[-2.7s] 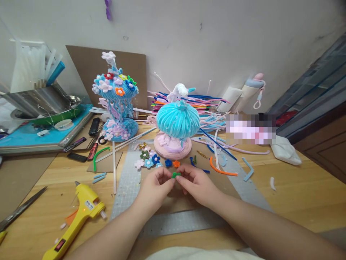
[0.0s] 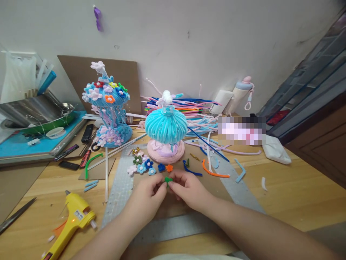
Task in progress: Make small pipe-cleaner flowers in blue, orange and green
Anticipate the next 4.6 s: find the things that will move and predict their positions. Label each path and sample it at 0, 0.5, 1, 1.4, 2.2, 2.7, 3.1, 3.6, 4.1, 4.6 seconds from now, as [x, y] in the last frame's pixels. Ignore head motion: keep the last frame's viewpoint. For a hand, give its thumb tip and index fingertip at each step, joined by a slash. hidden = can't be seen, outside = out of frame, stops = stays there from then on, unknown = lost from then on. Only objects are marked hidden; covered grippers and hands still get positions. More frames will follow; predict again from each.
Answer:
green pipe-cleaner flower: [168, 180] [167, 183] [167, 184] [167, 181] [169, 185] [167, 186] [168, 187] [169, 182] stops
left hand: [165, 185]/[168, 192] [164, 187]/[166, 191] [163, 186]/[165, 190] [165, 185]/[167, 186] [163, 189]/[165, 197] [165, 189]/[167, 197] [164, 192]/[161, 201] [165, 187]/[166, 196] [169, 181]/[165, 187] [169, 182]/[166, 192]
right hand: [169, 184]/[169, 186] [170, 186]/[171, 192] [169, 186]/[168, 190] [169, 185]/[168, 191] [171, 191]/[170, 194] [170, 189]/[171, 194] [170, 192]/[173, 197] [171, 185]/[172, 189] [169, 183]/[168, 183] [168, 184]/[168, 186]

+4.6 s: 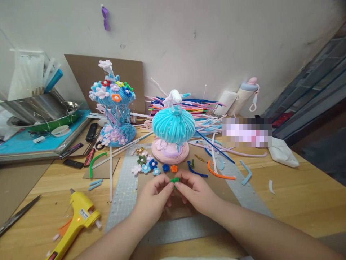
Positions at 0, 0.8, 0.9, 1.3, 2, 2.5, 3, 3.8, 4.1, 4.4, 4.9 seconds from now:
green pipe-cleaner flower: [175, 180] [176, 190] [175, 189] [172, 183] [174, 184] [176, 186] [173, 182] [174, 187] [175, 189] [176, 191] [180, 195]
left hand: [176, 183]/[173, 192] [172, 192]/[170, 202] [172, 192]/[170, 202] [170, 185]/[170, 187] [177, 184]/[174, 186] [176, 187]/[176, 188] [177, 183]/[171, 183] [176, 181]/[172, 182] [178, 186]/[175, 187] [178, 186]/[174, 187] [183, 191]/[177, 193]
right hand: [174, 184]/[175, 186] [177, 191]/[181, 198] [177, 190]/[179, 195] [173, 183]/[174, 183] [180, 188]/[181, 199] [180, 187]/[180, 192] [177, 183]/[178, 187] [174, 184]/[176, 186] [177, 188]/[178, 193] [178, 189]/[179, 191] [181, 190]/[181, 191]

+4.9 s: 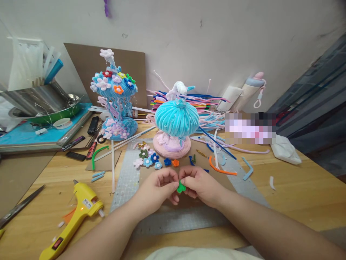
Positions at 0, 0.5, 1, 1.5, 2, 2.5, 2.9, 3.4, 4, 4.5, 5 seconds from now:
green pipe-cleaner flower: [181, 188] [175, 178] [176, 174] [174, 181] [176, 182] [176, 182] [176, 181] [175, 176] stops
left hand: [185, 183]/[179, 185] [180, 178]/[175, 178] [179, 177]/[174, 177] [179, 178]/[174, 182] [179, 181]/[174, 184] [180, 181]/[175, 185] [181, 182]/[174, 184] [181, 177]/[172, 179] [175, 184]/[174, 188] [175, 180]/[173, 187] [175, 178]/[174, 181]
right hand: [183, 183]/[183, 184] [178, 179]/[178, 182] [177, 176]/[178, 177] [178, 181]/[173, 181] [179, 183]/[175, 184] [178, 183]/[174, 185] [178, 182]/[175, 183] [175, 179]/[177, 183] [177, 184]/[179, 185] [178, 179]/[180, 183] [177, 180]/[178, 183]

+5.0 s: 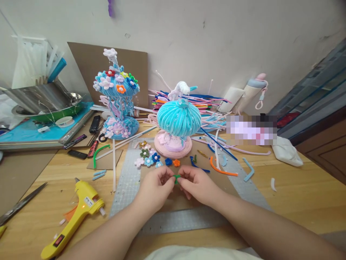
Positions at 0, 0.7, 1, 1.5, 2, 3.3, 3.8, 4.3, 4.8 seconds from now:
left hand: [176, 178]/[175, 180] [175, 181]/[174, 187] [172, 183]/[171, 189] [175, 172]/[173, 177] [177, 182]/[174, 181] [178, 181]/[174, 183] [177, 172]/[174, 175] [177, 178]/[174, 177] [174, 172]/[170, 173]
right hand: [178, 180]/[179, 183] [178, 178]/[180, 185] [178, 182]/[182, 189] [176, 176]/[178, 180] [178, 181]/[180, 186] [180, 179]/[183, 186] [177, 174]/[178, 179] [178, 178]/[179, 186] [175, 172]/[175, 176]

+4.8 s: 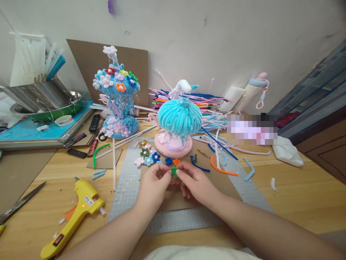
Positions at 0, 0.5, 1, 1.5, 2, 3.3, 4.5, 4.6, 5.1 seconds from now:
left hand: [174, 171]/[171, 172] [178, 173]/[172, 175] [173, 179]/[173, 182] [179, 176]/[176, 180] [177, 181]/[175, 185] [178, 174]/[174, 176] [176, 168]/[172, 173] [175, 166]/[173, 172] [179, 174]/[175, 174]
right hand: [176, 171]/[176, 176] [177, 175]/[178, 179] [178, 179]/[179, 184] [181, 178]/[186, 181] [180, 177]/[182, 183] [178, 170]/[179, 172] [176, 172]/[179, 178] [177, 172]/[181, 180] [176, 177]/[179, 179]

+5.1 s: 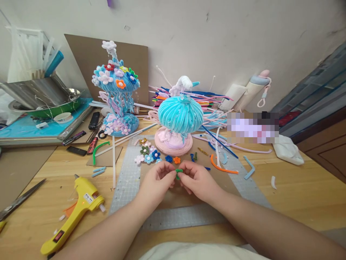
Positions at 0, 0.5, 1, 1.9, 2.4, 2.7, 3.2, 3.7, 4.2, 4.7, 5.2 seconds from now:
left hand: [179, 172]/[175, 172] [182, 173]/[175, 173] [181, 173]/[176, 172] [181, 173]/[179, 175] [180, 171]/[175, 170] [179, 174]/[176, 175] [180, 172]/[176, 172] [180, 175]/[175, 176] [181, 175]/[175, 177] [181, 176]/[175, 179] [179, 175]/[178, 181]

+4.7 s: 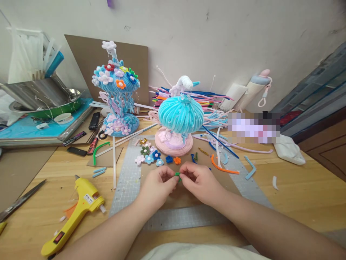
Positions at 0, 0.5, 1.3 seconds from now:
left hand: [182, 177]/[176, 180] [180, 176]/[179, 182] [175, 180]/[174, 190]

